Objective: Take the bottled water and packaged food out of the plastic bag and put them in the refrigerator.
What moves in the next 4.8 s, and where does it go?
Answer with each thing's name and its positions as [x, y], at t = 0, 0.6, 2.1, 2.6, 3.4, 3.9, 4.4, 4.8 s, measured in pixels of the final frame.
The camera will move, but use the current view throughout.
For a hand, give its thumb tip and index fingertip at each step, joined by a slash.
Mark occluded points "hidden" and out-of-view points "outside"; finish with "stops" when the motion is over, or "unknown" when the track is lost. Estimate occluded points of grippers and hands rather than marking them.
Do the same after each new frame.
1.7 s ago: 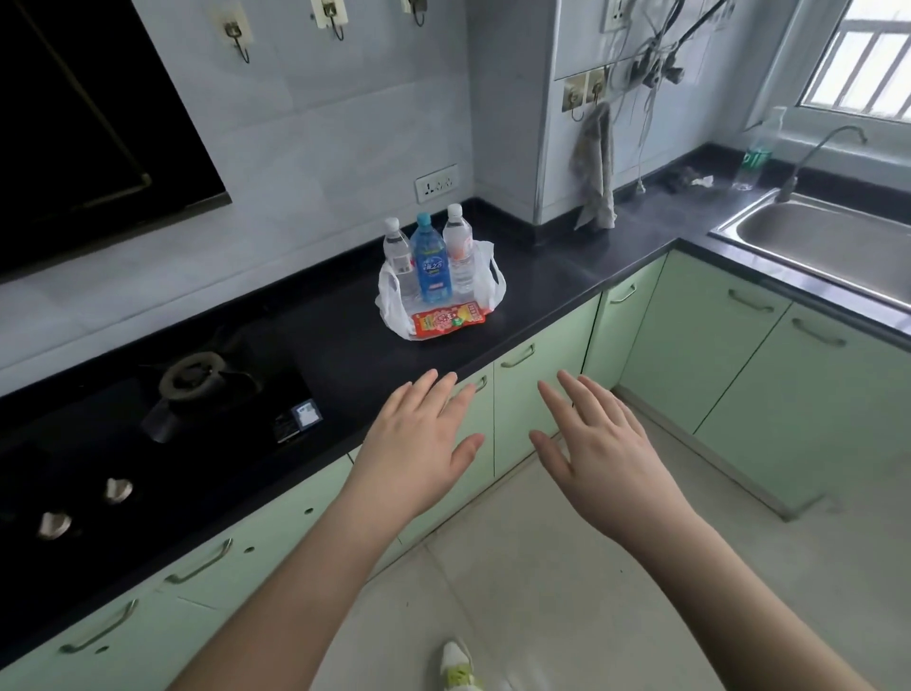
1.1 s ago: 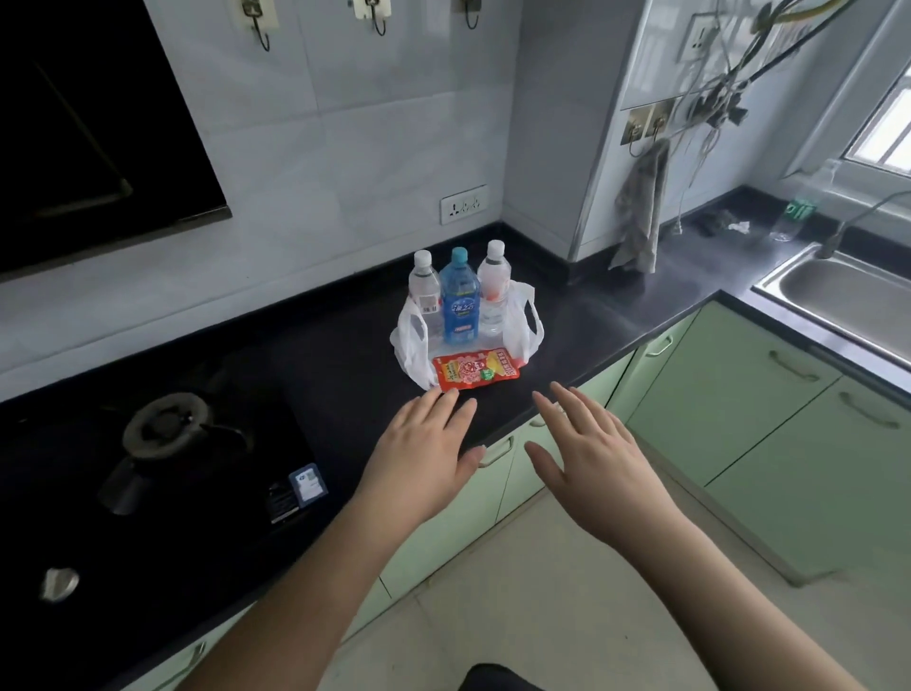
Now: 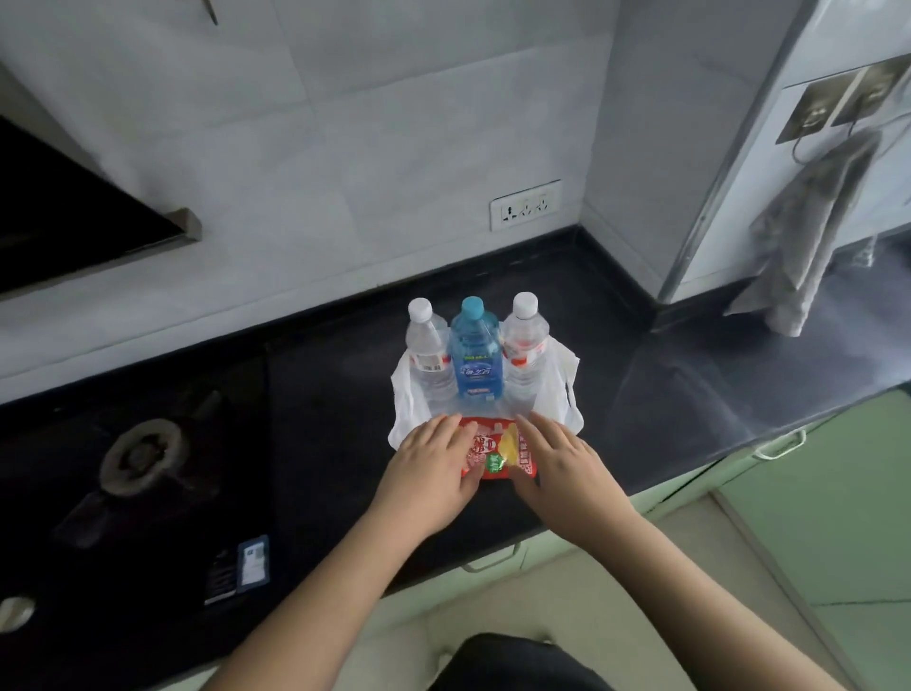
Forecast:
clear water bottle with white cap: [430, 353] [430, 353] [430, 351] [429, 346] [395, 319] [339, 308] [343, 372] [393, 463]
red food packet: [491, 447] [491, 447] [491, 447] [477, 446] [489, 411] [520, 393] [508, 402] [535, 439]
left hand: [483, 457]/[476, 410] [470, 435]/[463, 399] [452, 385]/[435, 368] [462, 367]/[430, 347] [429, 360]/[415, 323] [381, 347]/[376, 317] [388, 409]/[377, 374] [441, 497]/[407, 459]
right hand: [508, 459]/[514, 406] [484, 436]/[492, 388] [488, 448]/[496, 399] [484, 473]/[477, 423] [503, 416]/[490, 403] [529, 405]/[521, 410] [522, 400]/[517, 399] [554, 438]/[543, 433]

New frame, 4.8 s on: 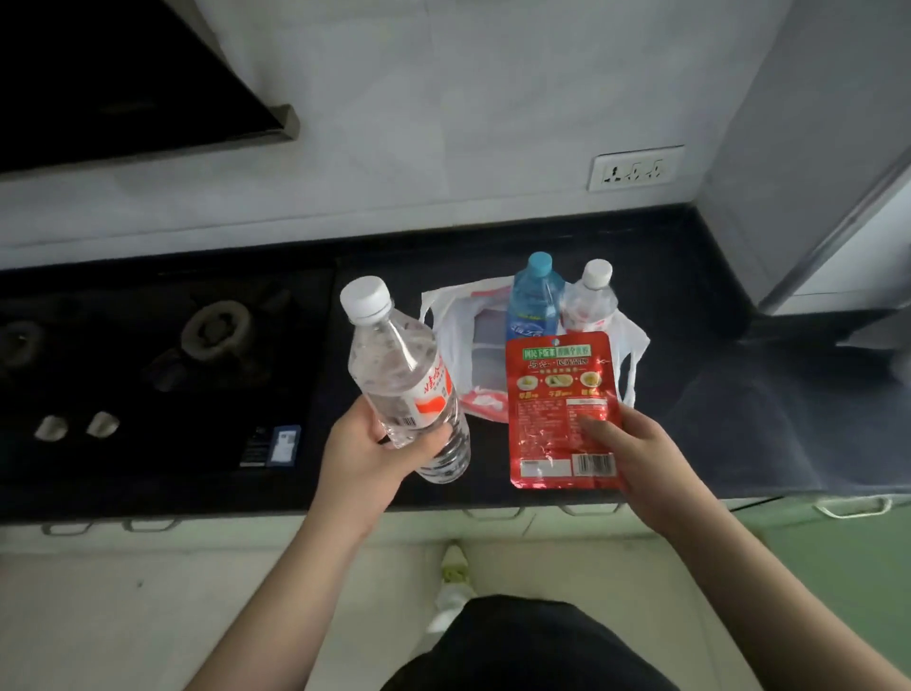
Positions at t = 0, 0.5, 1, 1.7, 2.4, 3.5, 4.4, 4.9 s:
clear water bottle with white cap: [408, 385] [238, 562] outside hidden hidden hidden hidden hidden
red food packet: [564, 410] [422, 484] outside outside outside hidden hidden hidden
left hand: [449, 433]/[427, 389] [305, 603]/[262, 565] outside unknown
right hand: [583, 414]/[574, 407] [439, 482]/[429, 473] outside outside outside unknown

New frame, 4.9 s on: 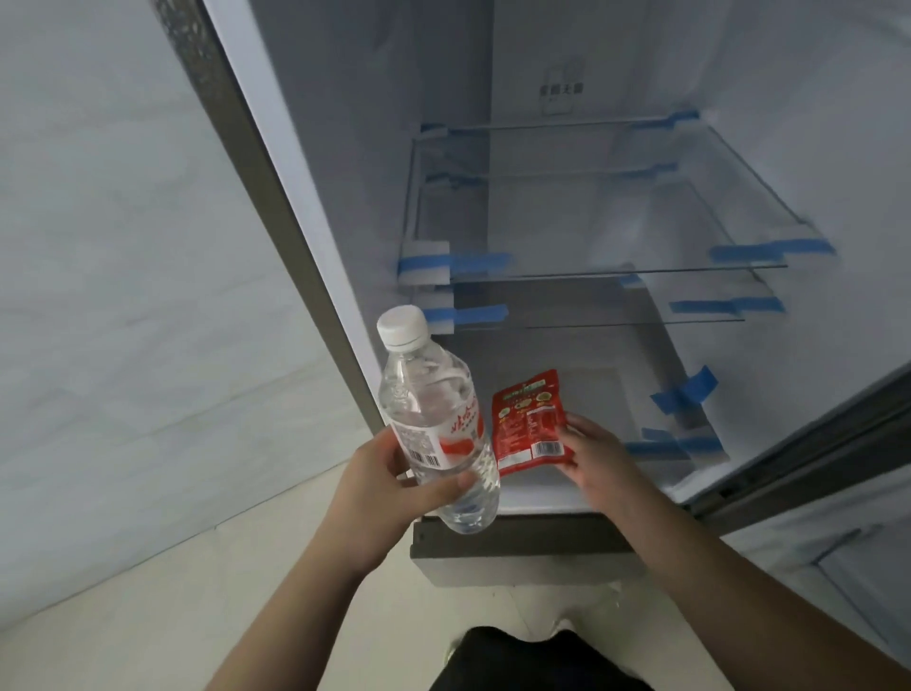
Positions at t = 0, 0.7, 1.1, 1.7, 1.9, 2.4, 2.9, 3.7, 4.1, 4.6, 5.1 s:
clear water bottle with white cap: [438, 422] [448, 406] [446, 408] [508, 348] [542, 304] [574, 125] [541, 102] [520, 59] [522, 64] [523, 72] [523, 72]
red food packet: [530, 423] [481, 392] stops
left hand: [474, 482]/[453, 432] [477, 463]/[452, 418] [473, 464]/[450, 420] [531, 413]/[506, 367] [557, 374]/[532, 324] [585, 224]/[564, 171] [559, 170]/[538, 129] [540, 128]/[525, 92] [545, 162]/[505, 123] [511, 293]/[499, 237] [546, 416]/[530, 359]
right hand: [552, 433]/[547, 420] [506, 393]/[497, 392] [495, 395]/[484, 386] [566, 335]/[527, 335] [582, 305]/[552, 281] [601, 154]/[595, 104] [537, 138]/[553, 80] [520, 97]/[530, 56] [561, 139]/[578, 109] [558, 305]/[565, 274] [614, 422]/[607, 397]

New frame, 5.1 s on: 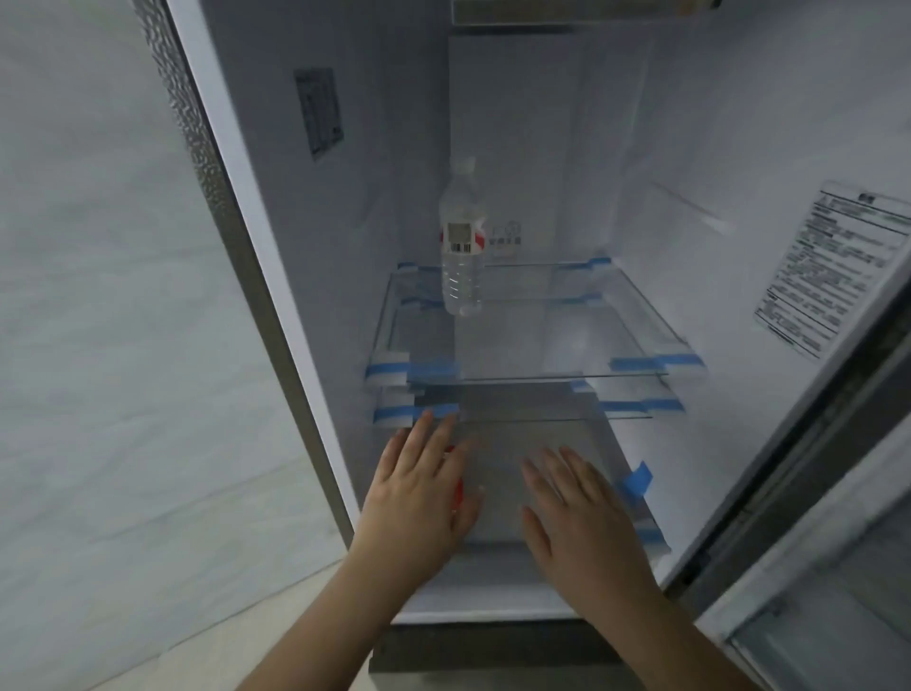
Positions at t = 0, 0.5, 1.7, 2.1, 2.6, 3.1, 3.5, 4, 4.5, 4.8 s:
left hand: [473, 490]/[464, 443] outside/[405, 655] unknown
right hand: [527, 495]/[531, 478] [482, 642]/[480, 593] unknown

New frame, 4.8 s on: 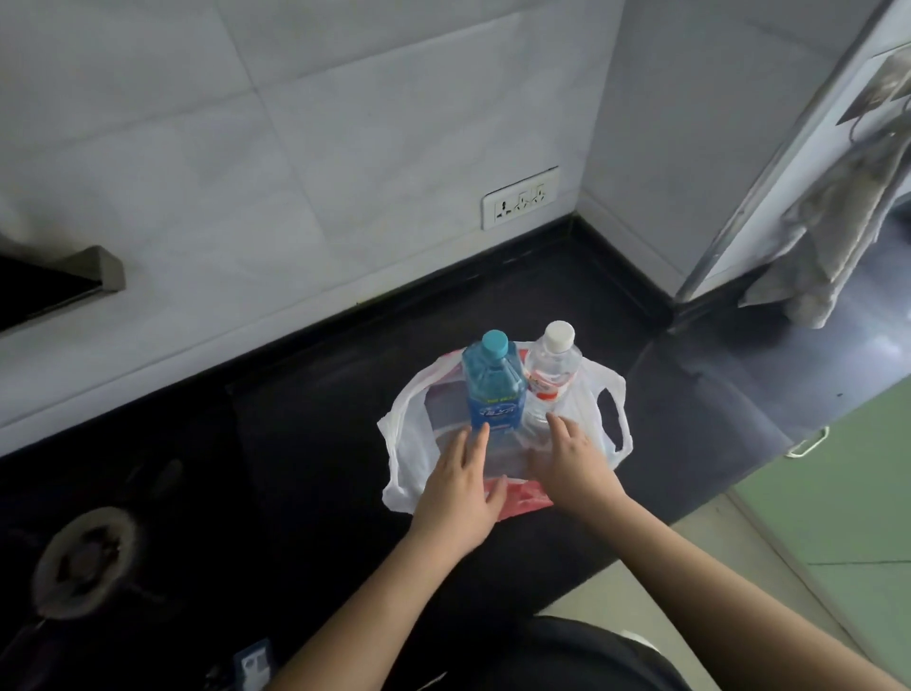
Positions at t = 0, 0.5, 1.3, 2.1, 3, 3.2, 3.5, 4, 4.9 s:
blue drink bottle: [494, 385] [492, 395] [484, 391] [473, 383] [464, 425] [484, 445] [515, 499] outside hidden
clear water bottle with white cap: [548, 376] [548, 380] [552, 378] [550, 376] [591, 416] [619, 440] [707, 484] [574, 623] hidden
left hand: [508, 474]/[481, 416] [535, 434]/[467, 395] [529, 405]/[463, 381] [510, 405]/[456, 387] [495, 483]/[445, 422] [530, 514]/[475, 444] [590, 570]/[514, 506] outside unknown
right hand: [532, 448]/[550, 412] [544, 414]/[564, 373] [534, 398]/[558, 367] [532, 400]/[555, 370] [564, 463]/[579, 411] [597, 495]/[601, 433] [684, 545]/[676, 476] [590, 690]/[557, 605] outside

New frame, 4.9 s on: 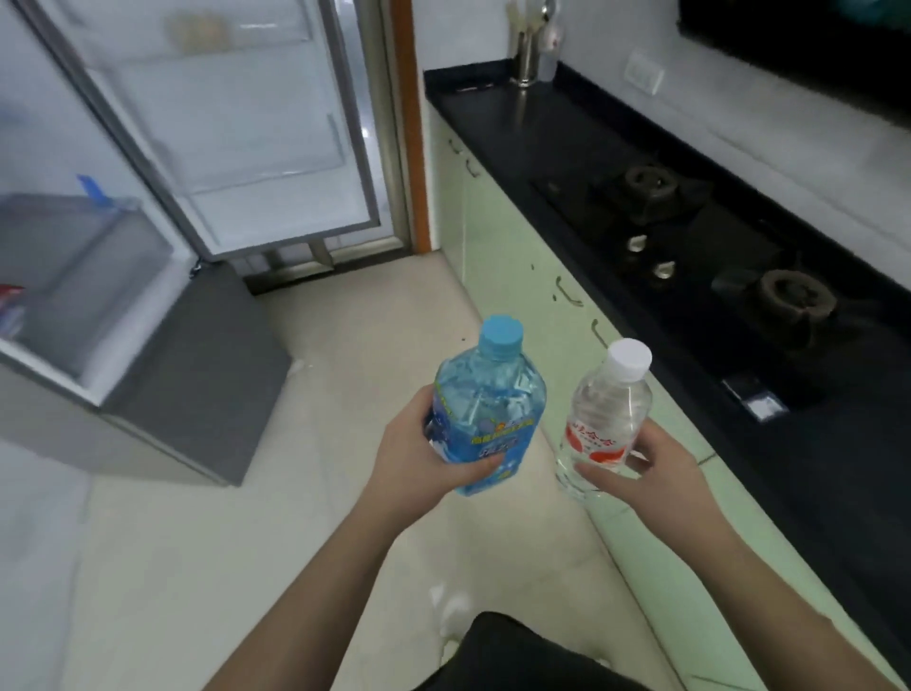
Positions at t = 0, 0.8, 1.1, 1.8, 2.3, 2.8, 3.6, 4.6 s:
blue drink bottle: [487, 407] [311, 306] [237, 278] [2, 211] outside outside outside outside
clear water bottle with white cap: [604, 420] [394, 280] [318, 251] [108, 172] [59, 94] outside outside outside
left hand: [493, 462]/[467, 396] [339, 339]/[293, 304] [270, 299]/[224, 287] [50, 236]/outside [19, 131]/outside outside outside outside
right hand: [580, 470]/[594, 427] [390, 320]/[394, 292] [319, 286]/[319, 259] [104, 201]/[113, 187] [61, 118]/[60, 101] outside outside outside

